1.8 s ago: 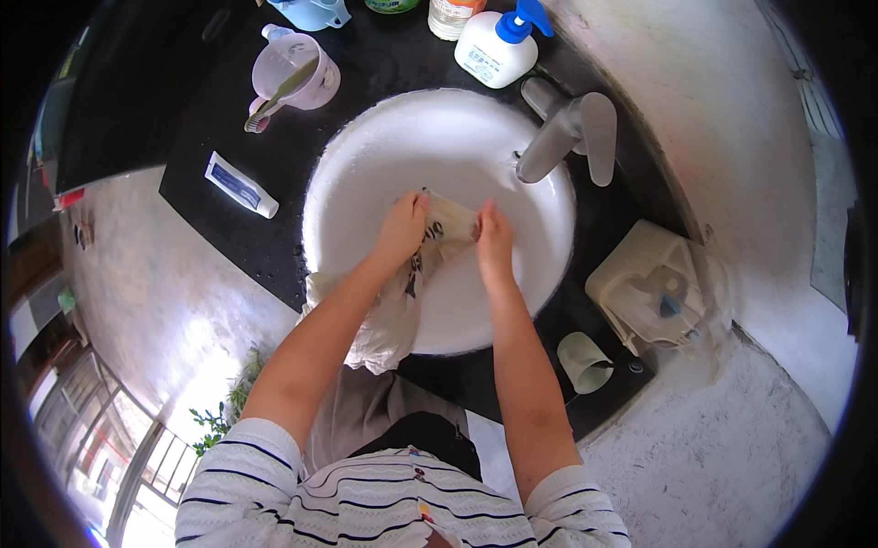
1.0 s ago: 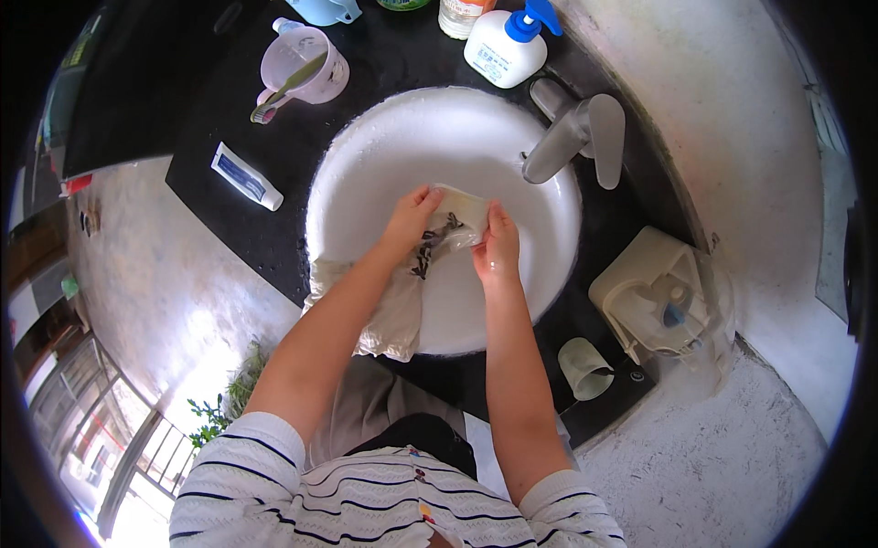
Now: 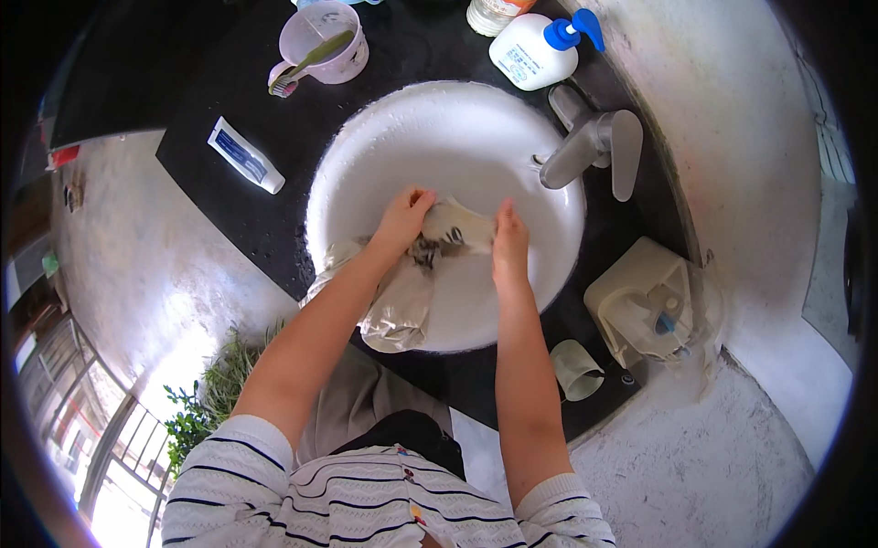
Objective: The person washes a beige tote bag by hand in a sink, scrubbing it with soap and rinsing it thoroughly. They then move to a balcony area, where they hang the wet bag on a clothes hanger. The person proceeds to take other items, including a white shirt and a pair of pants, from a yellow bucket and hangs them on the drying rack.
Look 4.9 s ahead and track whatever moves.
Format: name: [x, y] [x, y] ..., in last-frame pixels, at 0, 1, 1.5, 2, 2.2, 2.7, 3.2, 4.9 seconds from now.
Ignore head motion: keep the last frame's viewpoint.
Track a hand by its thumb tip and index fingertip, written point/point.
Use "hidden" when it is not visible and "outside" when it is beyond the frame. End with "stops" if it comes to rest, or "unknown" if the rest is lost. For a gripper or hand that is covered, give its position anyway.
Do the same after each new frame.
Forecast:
beige printed T-shirt: [418, 267] [394, 272] [418, 268] [412, 277] [413, 277] [396, 273] [392, 270] [484, 210]
left hand: [435, 197]/[434, 202] [449, 214]/[460, 231] [434, 207]/[440, 205] [424, 241]/[440, 204] [436, 231]/[438, 200] [446, 201]/[461, 212] [458, 214]/[471, 231] [500, 146]/[494, 148]
right hand: [498, 202]/[489, 222] [462, 193]/[460, 223] [501, 201]/[490, 208] [452, 236]/[456, 228] [464, 224]/[464, 226] [464, 193]/[463, 224] [458, 200]/[458, 230] [552, 185]/[542, 181]

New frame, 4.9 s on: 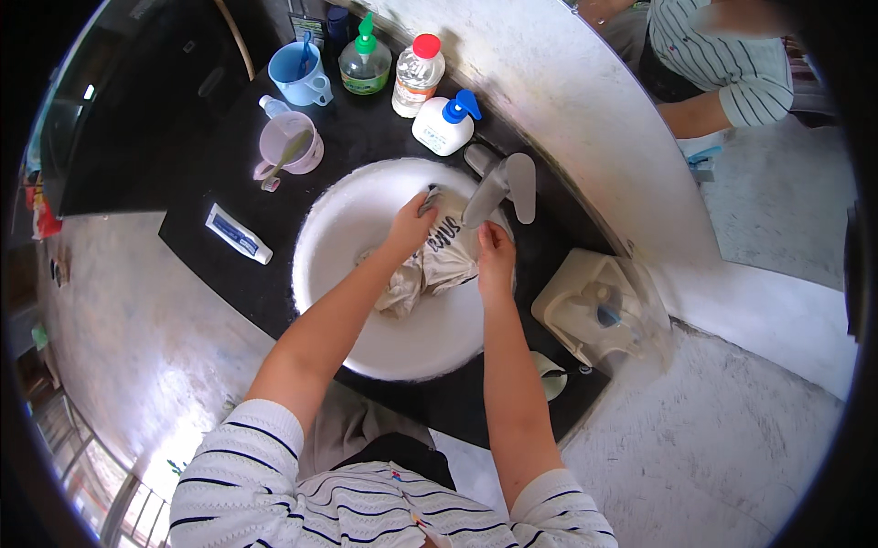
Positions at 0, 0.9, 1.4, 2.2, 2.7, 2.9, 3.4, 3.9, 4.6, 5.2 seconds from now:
beige printed T-shirt: [432, 258] [417, 280] [410, 284] [405, 270] [445, 278] [434, 275] [422, 307] [409, 315] [403, 273] [415, 311]
left hand: [435, 202]/[432, 205] [443, 251]/[452, 260] [384, 252]/[380, 237] [389, 256]/[371, 260] [408, 257]/[423, 267] [401, 250]/[415, 263] [432, 263]/[443, 272] [407, 276]/[425, 292] [399, 249]/[395, 233] [427, 319]/[435, 308]
right hand: [484, 224]/[476, 224] [456, 240]/[452, 253] [449, 286]/[444, 292] [415, 305]/[402, 294] [485, 265]/[537, 214] [474, 257]/[517, 204] [440, 356]/[434, 321] [436, 262]/[412, 254] [431, 254]/[423, 254] [418, 246]/[404, 258]

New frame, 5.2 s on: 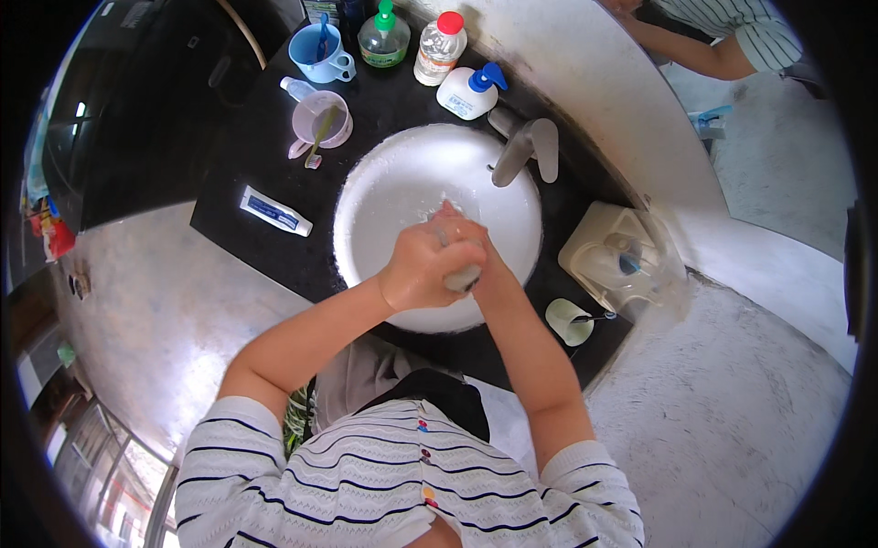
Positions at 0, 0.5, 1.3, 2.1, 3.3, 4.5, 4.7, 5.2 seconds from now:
beige printed T-shirt: [457, 267] [454, 277] [463, 249] [516, 386] [431, 301] [424, 282] [460, 302] [480, 366]
left hand: [469, 274]/[478, 263] [478, 337]/[482, 333] [466, 275]/[464, 228] [525, 411]/[533, 416] [431, 315]/[443, 298] [423, 277]/[413, 254] [476, 328]/[471, 306] [505, 392]/[512, 395]
right hand: [453, 206]/[441, 218] [405, 241]/[430, 262] [484, 226]/[484, 228] [493, 269]/[511, 300] [437, 241]/[427, 250] [455, 268]/[458, 246] [471, 256]/[449, 249] [436, 335]/[431, 339]

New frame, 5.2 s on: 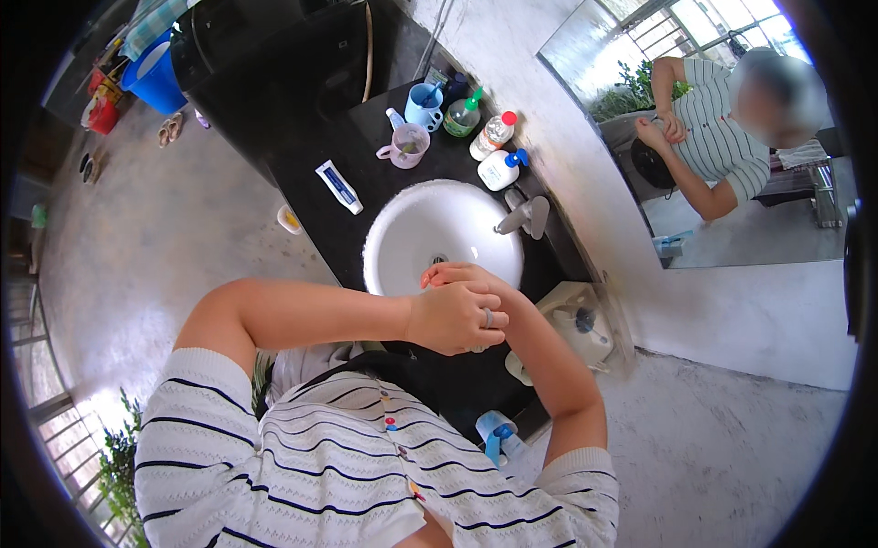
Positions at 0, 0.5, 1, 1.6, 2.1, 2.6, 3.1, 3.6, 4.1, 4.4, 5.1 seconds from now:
beige printed T-shirt: [464, 312] [455, 307] [442, 292] [148, 305] [79, 343] [39, 315] hidden hidden hidden hidden hidden
left hand: [478, 342]/[485, 336] [466, 345]/[472, 343] [434, 306]/[452, 290] [122, 295]/[136, 280] [83, 358]/[77, 348] [56, 348]/[54, 348] [35, 334]/[37, 333] unknown
right hand: [438, 281]/[431, 288] [434, 282]/[432, 291] [439, 242]/[429, 239] [172, 325]/[155, 300] [70, 311]/[69, 313] [21, 278]/[25, 280] unknown

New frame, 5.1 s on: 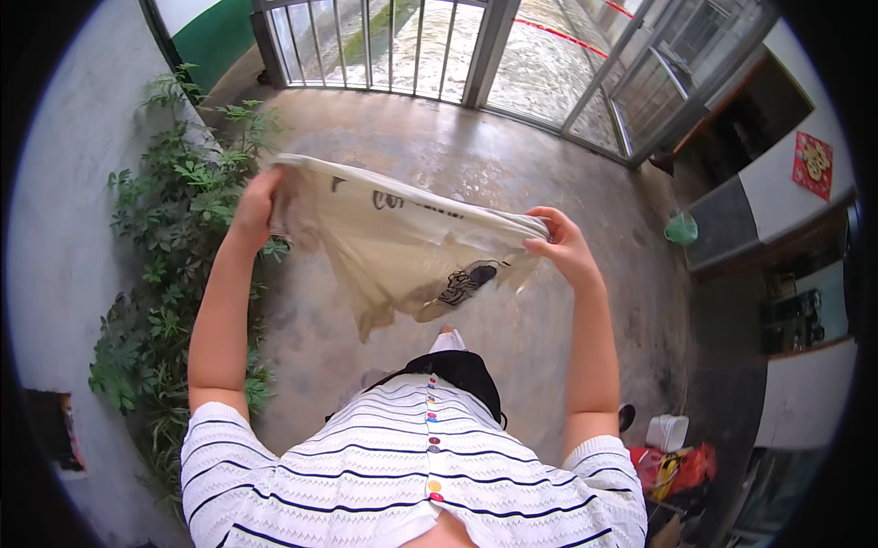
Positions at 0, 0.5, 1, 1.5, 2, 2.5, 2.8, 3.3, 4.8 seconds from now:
beige printed T-shirt: [405, 247] [435, 156] [392, 80] [366, 51] [325, 15] outside [260, 2] [224, 20] [210, 6]
left hand: [276, 171]/[293, 168] [321, 156]/[329, 150] [387, 107]/[388, 100] [336, 62]/[337, 60] [308, 30]/[295, 29] [264, 15]/[260, 15] [240, 13]/[236, 14] [204, 30]/[199, 30] [202, 8]/[201, 10]
right hand: [523, 238]/[528, 218] [481, 111]/[476, 110] [395, 46]/[398, 47] [392, 37]/[398, 36] outside outside outside [231, 6]/[232, 7] outside

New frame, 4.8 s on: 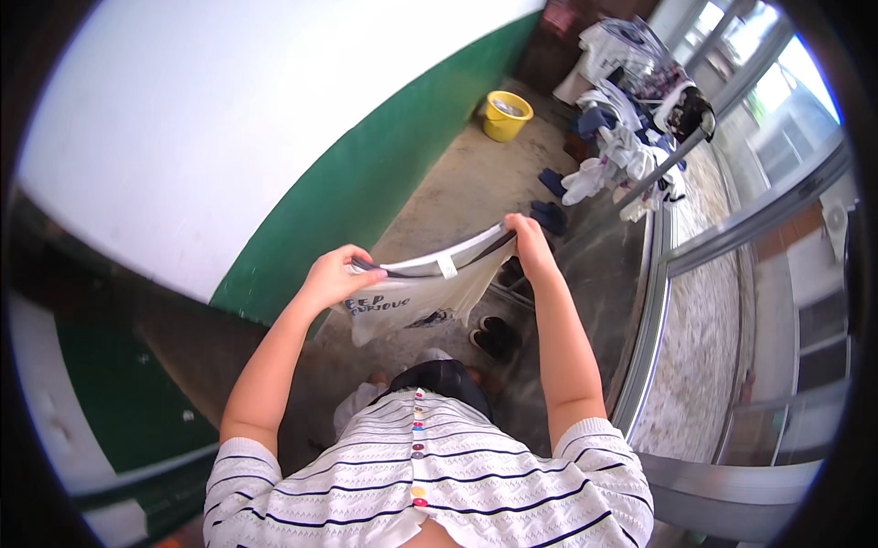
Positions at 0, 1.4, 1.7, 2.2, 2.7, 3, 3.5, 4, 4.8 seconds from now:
beige printed T-shirt: [423, 290] [548, 45] [560, 49] [585, 55] [596, 50] [580, 43] [579, 42] [589, 35] [606, 41]
left hand: [379, 278]/[363, 264] [534, 28]/[542, 38] [541, 42]/[541, 40] [575, 38]/[575, 39] [589, 41]/[589, 43] [591, 45]/[591, 46] [588, 41]/[588, 43] [605, 33]/[608, 38] [624, 39]/[622, 41]
right hand: [509, 221]/[503, 232] [593, 45]/[587, 45] [595, 50]/[595, 53] [618, 72]/[618, 75] [620, 62]/[626, 62] [630, 38]/[631, 32] stops

